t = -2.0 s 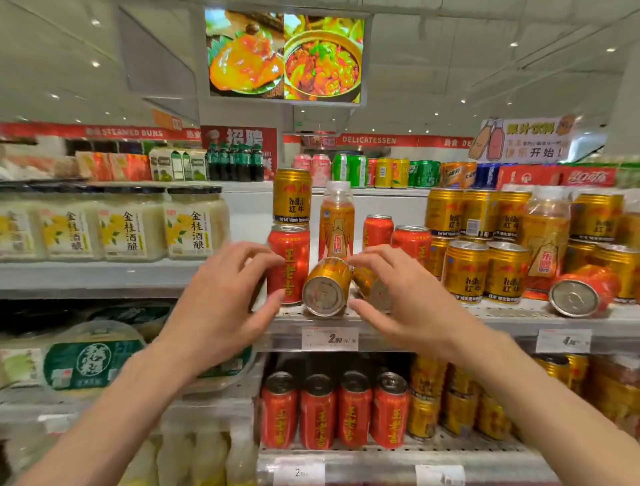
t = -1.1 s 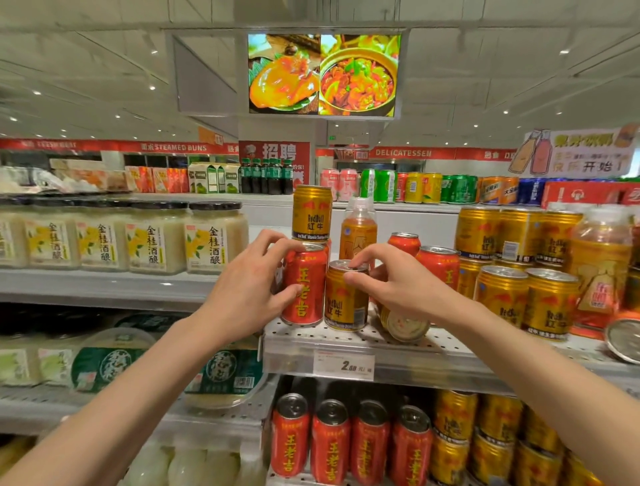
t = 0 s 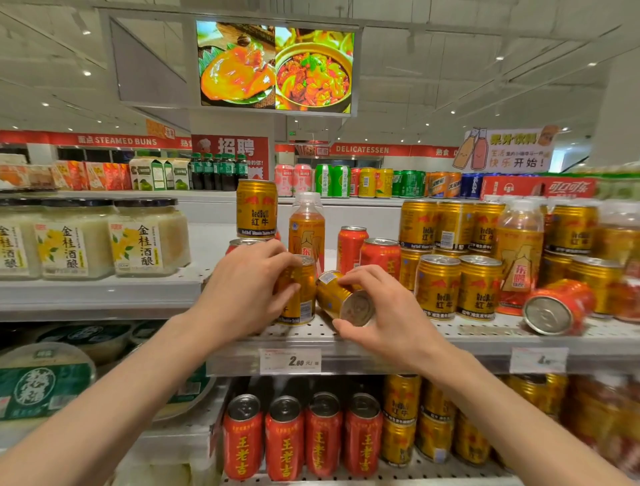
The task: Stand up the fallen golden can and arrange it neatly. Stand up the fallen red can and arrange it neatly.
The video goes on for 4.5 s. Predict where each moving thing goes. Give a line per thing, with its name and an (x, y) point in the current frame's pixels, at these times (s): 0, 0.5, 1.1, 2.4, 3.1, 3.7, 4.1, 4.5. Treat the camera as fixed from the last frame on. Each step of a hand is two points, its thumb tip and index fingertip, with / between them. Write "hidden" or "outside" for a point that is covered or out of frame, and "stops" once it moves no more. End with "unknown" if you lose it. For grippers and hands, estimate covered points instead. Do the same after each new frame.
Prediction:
golden Red Bull can: (345, 299) (337, 288) stops
red herbal tea can: (559, 307) (559, 307) (559, 307) (559, 307) (559, 307) (546, 310) (559, 286) (563, 292)
left hand: (302, 285)/(302, 260) (300, 289)/(300, 260) (302, 290)/(299, 261) (463, 443)/(451, 409) (545, 381)/(534, 348) (505, 289)/(503, 258) (505, 287)/(499, 258) (503, 288)/(496, 260)
right hand: (331, 322)/(337, 278) (329, 275)/(329, 256) (343, 287)/(339, 254) (568, 454)/(557, 430) outside/(637, 367) (569, 330)/(542, 272) (576, 301)/(569, 256) (581, 290)/(587, 255)

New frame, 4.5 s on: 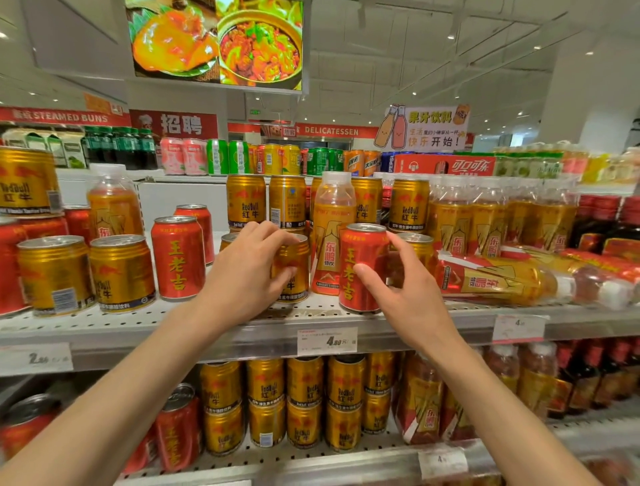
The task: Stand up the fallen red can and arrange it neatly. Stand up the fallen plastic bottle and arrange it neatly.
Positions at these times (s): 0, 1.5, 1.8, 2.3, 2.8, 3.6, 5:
plastic bottle of amber drink: (500, 280) (500, 280) (500, 280) (498, 276) (514, 264) (461, 239) (476, 233)
plastic bottle of amber drink: (575, 277) (575, 277) (575, 277) (575, 277) (575, 277) (575, 277) (563, 271)
left hand: (298, 265)/(296, 235) (460, 402)/(450, 371) (497, 368)/(489, 340) (453, 268)/(447, 241) (426, 265)/(435, 229) (422, 269)/(432, 229) (517, 310)/(495, 294)
right hand: (358, 265)/(384, 228) (559, 396)/(549, 375) (584, 362)/(572, 341) (548, 291)/(536, 253) (547, 274)/(541, 227) (466, 257)/(482, 206) (575, 299)/(580, 258)

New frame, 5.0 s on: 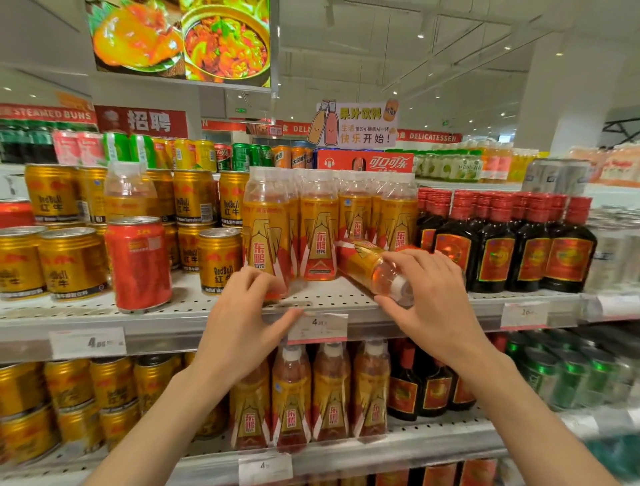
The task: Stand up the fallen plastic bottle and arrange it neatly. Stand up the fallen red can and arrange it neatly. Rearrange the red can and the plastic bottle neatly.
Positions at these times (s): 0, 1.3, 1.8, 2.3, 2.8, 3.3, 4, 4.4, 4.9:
plastic bottle of amber drink: (372, 271) (321, 239) stops
red herbal tea can: (429, 274) (429, 274) (415, 266) (419, 274) (375, 261) (376, 259) (376, 259) (376, 259) (384, 258)
left hand: (301, 311)/(285, 295) (273, 289)/(254, 264) (324, 289)/(310, 265) (328, 285)/(310, 267) (327, 286)/(307, 269) (322, 295)/(310, 275) (352, 342)/(346, 321) (379, 296)/(366, 269) (409, 294)/(375, 262)
right hand: (377, 300)/(386, 257) (313, 236)/(347, 197) (396, 276)/(405, 248) (412, 291)/(423, 248) (372, 242)/(377, 216) (366, 268)/(393, 224) (468, 326)/(463, 317) (428, 259)/(420, 246) (396, 240)/(395, 215)

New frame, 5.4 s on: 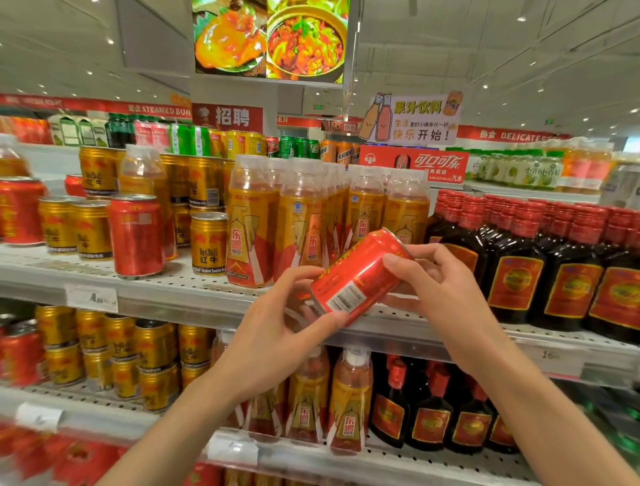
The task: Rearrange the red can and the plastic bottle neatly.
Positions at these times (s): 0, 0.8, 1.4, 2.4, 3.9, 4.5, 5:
red herbal tea can: (361, 276) (109, 276) (59, 256) outside outside outside outside
plastic bottle of amber drink: hidden (3, 167) (3, 167) (3, 167) (6, 170) outside outside
left hand: (344, 316)/(330, 271) (39, 308)/(54, 260) outside/(18, 239) outside outside outside outside
right hand: (386, 257)/(396, 251) (105, 269)/(130, 241) (35, 247)/(74, 224) outside outside/(19, 146) outside/(3, 102) outside

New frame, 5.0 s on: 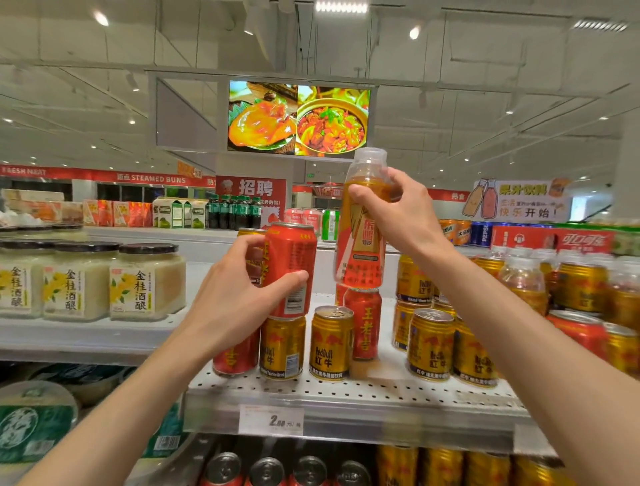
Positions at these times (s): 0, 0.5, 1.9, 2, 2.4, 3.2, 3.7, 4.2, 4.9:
red herbal tea can: (289, 271) (322, 265) (314, 301) stops
plastic bottle of amber drink: (363, 220) (407, 299) (396, 323) (398, 324) (406, 338) outside outside outside outside
left hand: (307, 272)/(277, 237) (342, 264)/(323, 218) (332, 269)/(322, 254) (341, 263)/(333, 249) (398, 390)/(382, 323) outside outside outside outside
right hand: (355, 182)/(370, 167) (390, 260)/(408, 237) (387, 290)/(407, 264) (390, 288)/(410, 266) (417, 296)/(437, 286) outside outside outside outside

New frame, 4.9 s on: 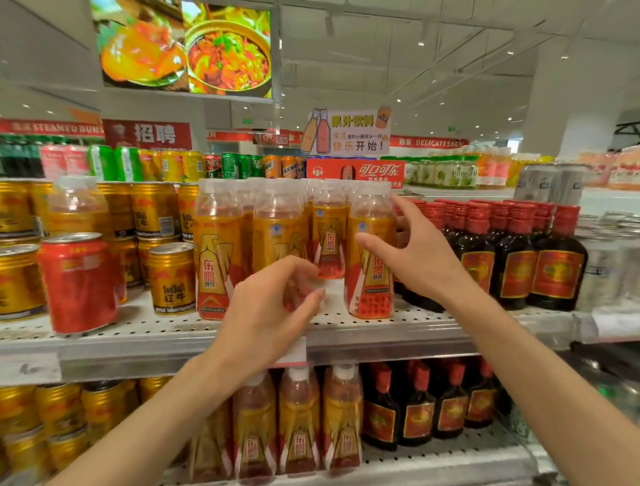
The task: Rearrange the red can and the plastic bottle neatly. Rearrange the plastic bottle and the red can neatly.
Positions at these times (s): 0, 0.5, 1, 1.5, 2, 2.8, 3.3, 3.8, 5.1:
red herbal tea can: (79, 283) (79, 283) (79, 283) (79, 283) (79, 283) (70, 282) (2, 281) outside outside
plastic bottle of amber drink: (280, 233) (290, 250) (324, 249) (319, 248) stops
plastic bottle of amber drink: (78, 222) (78, 222) (78, 222) (78, 222) (78, 222) (78, 222) (78, 222) (77, 247) (121, 265)
left hand: (324, 292)/(319, 273) (299, 280)/(260, 220) (330, 277)/(298, 218) (253, 322)/(249, 299) (77, 354)/(76, 333) (73, 290)/(49, 234) (12, 288)/outside outside (74, 310)/(96, 270)
right hand: (355, 234)/(387, 190) (361, 264)/(403, 207) (369, 265)/(411, 209) (364, 310)/(371, 298) (224, 364)/(224, 358) (161, 279)/(174, 268) (91, 230)/(107, 217) (41, 233)/(106, 191) (105, 243)/(163, 209)

